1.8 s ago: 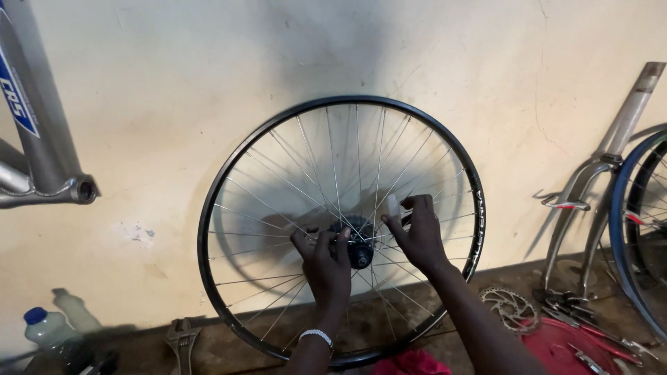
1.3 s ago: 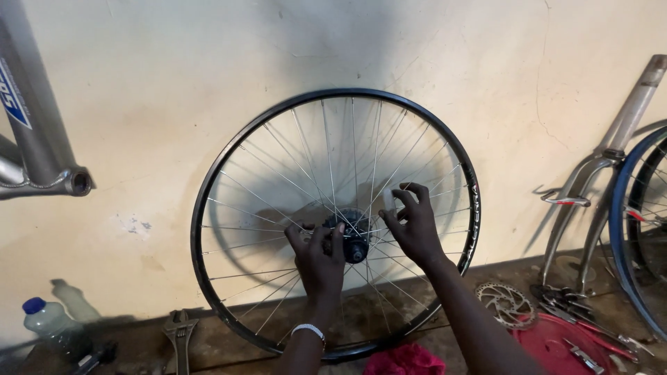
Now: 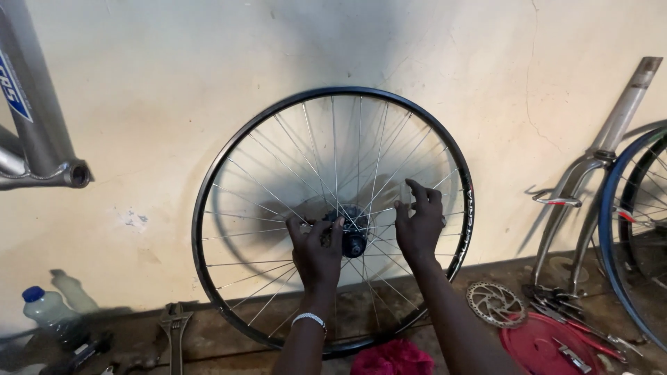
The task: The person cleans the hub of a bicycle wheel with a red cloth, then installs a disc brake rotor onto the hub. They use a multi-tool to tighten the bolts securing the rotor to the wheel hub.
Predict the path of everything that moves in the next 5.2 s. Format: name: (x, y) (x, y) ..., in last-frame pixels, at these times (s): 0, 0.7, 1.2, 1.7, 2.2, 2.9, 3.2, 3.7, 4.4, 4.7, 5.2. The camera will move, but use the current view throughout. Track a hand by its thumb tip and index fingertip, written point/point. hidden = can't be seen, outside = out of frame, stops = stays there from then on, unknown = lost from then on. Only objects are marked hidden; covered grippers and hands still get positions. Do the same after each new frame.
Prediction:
red cloth: (392, 359) (392, 359) (392, 359) (411, 358) (354, 310) (326, 314) (327, 318) (351, 315) (360, 334) (367, 317) (359, 332)
left hand: (342, 219)/(331, 228) (345, 220)/(336, 227) (352, 288)/(349, 292) (401, 344)/(394, 344) (333, 259)/(337, 229) (338, 257)/(331, 235) (341, 259)/(328, 238) (348, 258)/(333, 244) (354, 260)/(345, 237) (348, 249)/(346, 237) (352, 257)/(345, 236)
right hand: (398, 203)/(407, 182) (399, 205)/(423, 180) (411, 300)/(411, 300) (426, 319)/(422, 324) (344, 252)/(350, 241) (352, 240)/(359, 243) (354, 244)/(363, 240) (359, 242)/(367, 238) (371, 254)/(379, 246) (351, 244)/(350, 237) (367, 255)/(373, 254)

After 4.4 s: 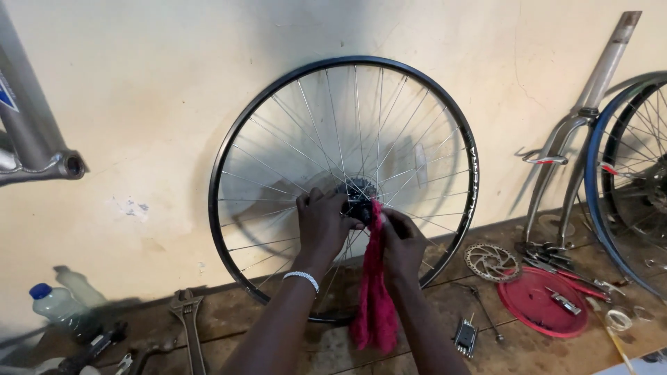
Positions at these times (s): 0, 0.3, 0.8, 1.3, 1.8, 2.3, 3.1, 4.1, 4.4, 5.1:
red cloth: (375, 286) (380, 271) (372, 286) (375, 305) (371, 275) (358, 266) (399, 295) (397, 302) (385, 297) (382, 281)
left hand: (361, 224)/(350, 204) (354, 215)/(351, 204) (358, 222)/(350, 203) (359, 245)/(363, 242) (352, 223)/(359, 210) (361, 229)/(354, 223) (377, 240)/(382, 230) (363, 231)/(360, 237) (347, 224)/(341, 212) (357, 219)/(336, 207)
right hand: (377, 217)/(383, 209) (357, 209)/(355, 203) (373, 219)/(378, 218) (367, 243)/(366, 242) (368, 225)/(362, 200) (361, 222)/(363, 200) (376, 213)/(363, 202) (383, 228)/(387, 218) (363, 215)/(364, 208) (370, 206)/(367, 199)

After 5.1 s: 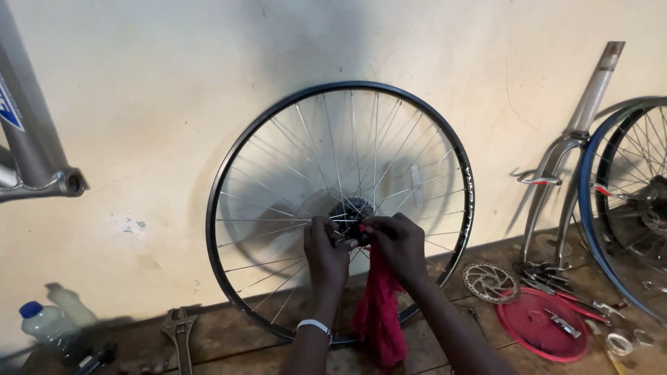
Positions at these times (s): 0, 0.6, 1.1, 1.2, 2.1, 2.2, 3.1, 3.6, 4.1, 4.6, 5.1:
red cloth: (380, 304) (382, 306) (376, 310) (370, 314) (373, 341) (369, 343) (407, 344) stops
silver disc brake rotor: (490, 282) (490, 282) (490, 282) (490, 282) (490, 282) (490, 282) (490, 282) (490, 282) (494, 285) (514, 278) (417, 255)
left hand: (356, 240)/(334, 228) (355, 241)/(337, 228) (356, 242)/(338, 232) (354, 244)/(338, 233) (398, 328)/(395, 307) (415, 331)/(405, 319) (561, 347)/(549, 341) (537, 315)/(532, 315) (494, 285)/(473, 266) (503, 272)/(496, 259) (398, 271)/(395, 253)
right hand: (368, 228)/(365, 220) (363, 231)/(356, 226) (372, 242)/(374, 237) (367, 250)/(369, 249) (415, 319)/(417, 334) (444, 326)/(434, 339) (567, 342)/(555, 338) (553, 324)/(547, 321) (526, 297)/(524, 292) (555, 297)/(556, 280) (468, 268)/(466, 245)

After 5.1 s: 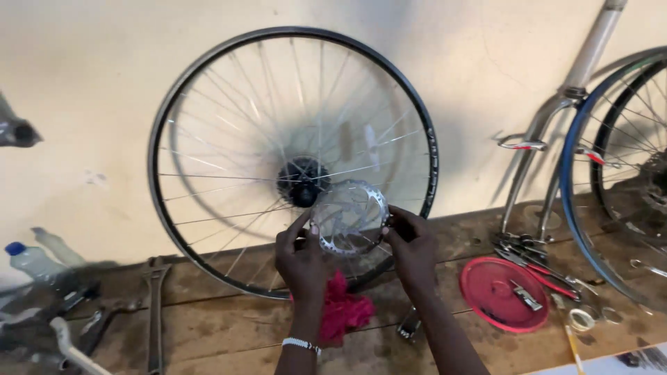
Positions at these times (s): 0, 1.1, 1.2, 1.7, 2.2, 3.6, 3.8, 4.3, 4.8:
red cloth: (342, 310) (306, 280) (281, 258) (297, 254) (290, 249) (293, 262) (292, 260) (300, 261) (306, 276)
silver disc brake rotor: (349, 218) (268, 229) (274, 227) (285, 226) (276, 223) (295, 234) (292, 233) (292, 239) (296, 241)
left hand: (311, 232)/(308, 213) (216, 221)/(237, 215) (225, 225)/(251, 217) (238, 227)/(259, 219) (224, 226)/(247, 215) (240, 218)/(256, 210) (239, 218)/(254, 211) (241, 225)/(258, 218) (242, 222)/(264, 216)
right hand: (386, 232)/(388, 209) (312, 270)/(317, 252) (287, 262)/(285, 233) (265, 255)/(259, 234) (287, 259)/(285, 242) (326, 213)/(279, 206) (307, 208)/(281, 205) (316, 221)/(290, 218) (319, 221)/(298, 214)

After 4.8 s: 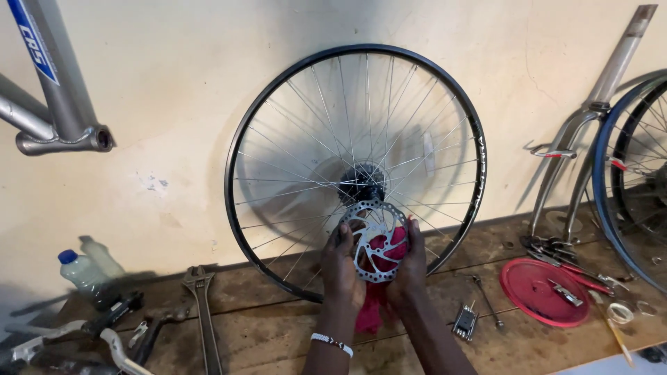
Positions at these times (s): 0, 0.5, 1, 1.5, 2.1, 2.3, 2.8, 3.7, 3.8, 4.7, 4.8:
red cloth: (379, 276) (378, 310) stops
silver disc brake rotor: (375, 241) (367, 208) (372, 201) stops
left hand: (347, 219)/(360, 214) (346, 186)/(360, 183) (356, 183)/(347, 180) (356, 192)/(342, 181) (356, 198)/(340, 188) (358, 200)/(340, 187) (357, 197)/(340, 185) (476, 276)/(477, 280) (501, 293)/(498, 303) (539, 323)/(548, 304) (544, 304)/(555, 303)
right hand: (414, 218)/(385, 214) (417, 208)/(402, 211) (405, 202)/(405, 195) (404, 197)/(401, 188) (400, 181)/(401, 175) (399, 179)/(400, 173) (397, 176)/(405, 169) (505, 271)/(500, 278) (533, 298)/(529, 301) (574, 292)/(573, 278) (573, 291)/(574, 280)

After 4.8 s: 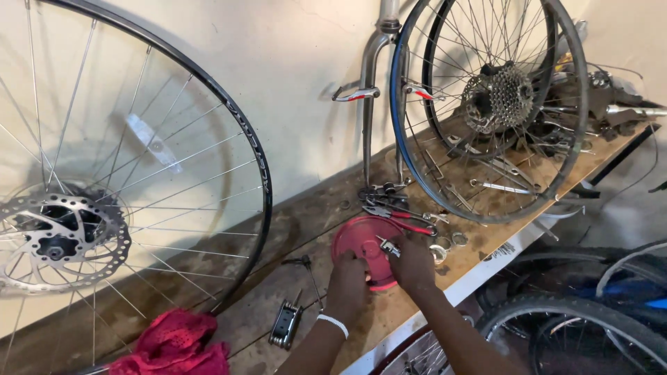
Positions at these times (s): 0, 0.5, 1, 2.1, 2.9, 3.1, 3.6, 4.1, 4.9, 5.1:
small folding multi-tool: (390, 247) (394, 241) (409, 260) (340, 279) (280, 305) (243, 311) (99, 301) (46, 282) (26, 288) (23, 291)
small rotor bolt: hidden hidden (369, 248) (310, 270) (260, 290) (221, 293) (84, 276) (56, 254) stops
left hand: (358, 282)/(368, 278) (355, 261)/(358, 257) (366, 244)/(365, 244) (301, 266)/(308, 262) (256, 286)/(265, 280) (213, 286)/(222, 273) (72, 279)/(91, 268) (54, 252)/(69, 258) (48, 255)/(73, 243) (47, 253)/(72, 245)
right hand: (389, 255)/(391, 240) (396, 247)/(395, 247) (421, 255)/(410, 259) (325, 282)/(327, 268) (263, 315)/(261, 296) (222, 317)/(227, 312) (71, 314)/(92, 301) (18, 291)/(41, 271) (14, 297)/(14, 278) outside/(14, 280)

